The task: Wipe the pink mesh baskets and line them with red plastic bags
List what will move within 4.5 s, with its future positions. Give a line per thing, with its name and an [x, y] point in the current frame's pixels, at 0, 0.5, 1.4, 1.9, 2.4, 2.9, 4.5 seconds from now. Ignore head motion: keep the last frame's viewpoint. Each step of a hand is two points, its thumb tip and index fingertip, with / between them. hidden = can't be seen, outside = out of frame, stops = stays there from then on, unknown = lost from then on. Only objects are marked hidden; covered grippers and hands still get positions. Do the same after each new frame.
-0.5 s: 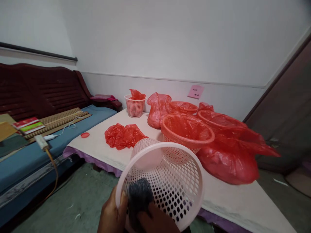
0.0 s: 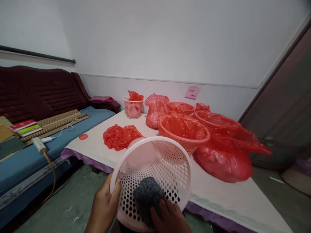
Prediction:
pale pink mesh basket: [151, 181] [145, 181] [153, 182] [157, 181] [159, 185] [159, 185] [153, 181]
blue-gray cloth: [149, 197] [140, 196] [141, 179] [143, 175] [145, 171] [148, 176] [142, 189]
left hand: [121, 179]/[120, 171] [117, 175]/[117, 169] [121, 193]/[120, 182] [127, 199]/[127, 188] [125, 199]/[126, 188] [124, 193]/[125, 184] [119, 183]/[118, 174]
right hand: [156, 215]/[150, 208] [146, 211]/[141, 203] [147, 194]/[141, 191] unknown

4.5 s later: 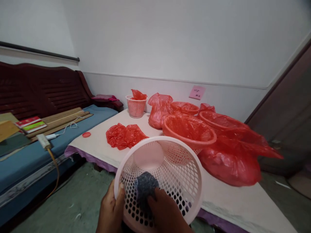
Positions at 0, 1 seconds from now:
pale pink mesh basket: [158, 183] [168, 186]
blue-gray cloth: [146, 189] [156, 169]
left hand: [123, 183]/[122, 174] [132, 195]/[134, 183]
right hand: [154, 205]/[148, 204] [159, 172]/[156, 171]

